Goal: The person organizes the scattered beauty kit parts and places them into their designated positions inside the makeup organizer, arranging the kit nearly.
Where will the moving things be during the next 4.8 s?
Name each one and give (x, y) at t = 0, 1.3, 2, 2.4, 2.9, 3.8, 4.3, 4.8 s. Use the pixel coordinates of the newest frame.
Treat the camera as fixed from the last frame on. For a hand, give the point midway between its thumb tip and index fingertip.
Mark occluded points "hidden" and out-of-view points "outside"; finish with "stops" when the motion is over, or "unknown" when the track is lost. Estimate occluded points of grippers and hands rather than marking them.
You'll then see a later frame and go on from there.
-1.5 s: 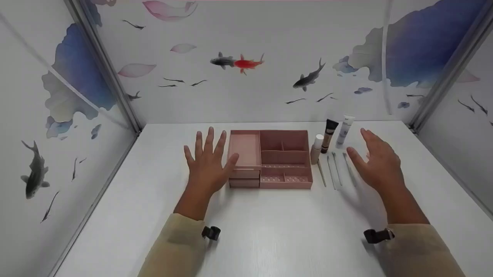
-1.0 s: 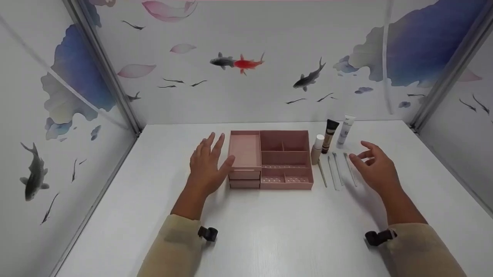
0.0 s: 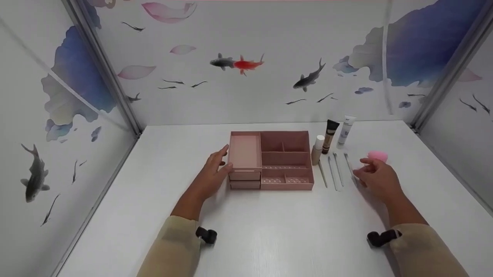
white makeup brush: (351, 169) (350, 165) (343, 156) (328, 155) (294, 155) (254, 140) (240, 142) (235, 151)
right hand: (357, 166) (356, 170) (345, 161) (330, 159) (297, 158) (258, 143) (243, 144) (241, 149)

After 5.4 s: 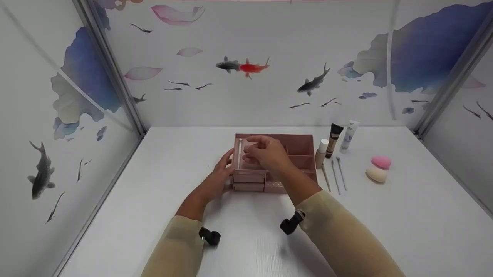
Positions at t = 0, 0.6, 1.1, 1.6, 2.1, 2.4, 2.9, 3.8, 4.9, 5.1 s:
white makeup brush: (342, 173) (342, 173) (342, 173) (342, 173) (342, 173) (342, 173) (342, 173) (343, 173) (349, 166) (349, 164)
right hand: (251, 145) (276, 151) (305, 151) (341, 152) (354, 157) (351, 162) (348, 169) (345, 174) (350, 164) (350, 161)

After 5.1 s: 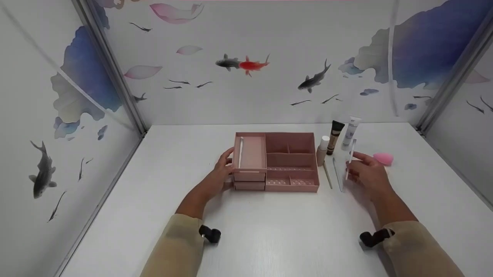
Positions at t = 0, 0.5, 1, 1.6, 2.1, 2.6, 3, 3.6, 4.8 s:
white makeup brush: (350, 160) (345, 155) (327, 156) (309, 159) (302, 158) (279, 153) (263, 145) (251, 145) (248, 152)
right hand: (351, 158) (346, 156) (329, 154) (312, 158) (304, 157) (283, 151) (267, 145) (254, 146) (259, 143)

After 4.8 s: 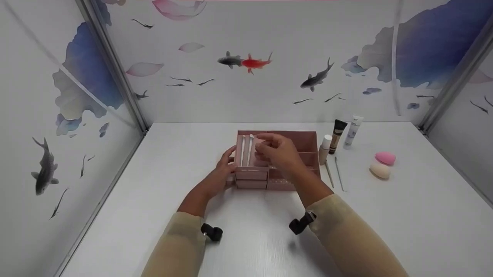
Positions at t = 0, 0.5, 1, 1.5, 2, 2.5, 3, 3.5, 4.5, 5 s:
right hand: (261, 142) (279, 144) (306, 150) (335, 152) (345, 156) (347, 161) (346, 163) (341, 170) (343, 172) (346, 167)

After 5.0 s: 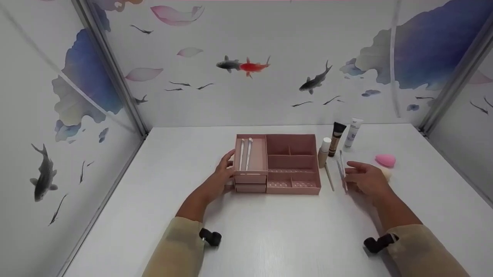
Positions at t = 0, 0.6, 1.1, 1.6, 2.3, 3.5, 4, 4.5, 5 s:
white makeup brush: (344, 171) (345, 164) (335, 160) (313, 162) (282, 155) (253, 155) stops
right hand: (346, 170) (345, 163) (338, 155) (316, 159) (287, 152) (270, 145) (284, 146) (307, 148) (329, 152)

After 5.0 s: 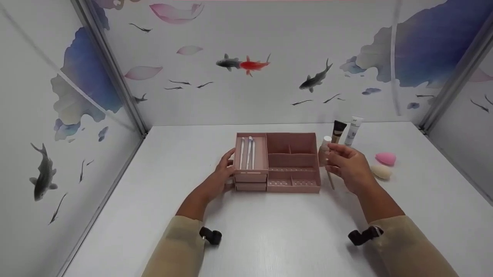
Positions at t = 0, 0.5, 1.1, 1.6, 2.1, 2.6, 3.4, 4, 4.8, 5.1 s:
thin beige makeup brush: (330, 177) (330, 177) (330, 177) (329, 173) (329, 173) (330, 173) (336, 170) (337, 169) (337, 161) (336, 158)
right hand: (329, 150) (336, 155) (335, 161) (331, 166) (330, 169) (334, 167) (338, 162) (338, 163) (337, 158) (334, 156)

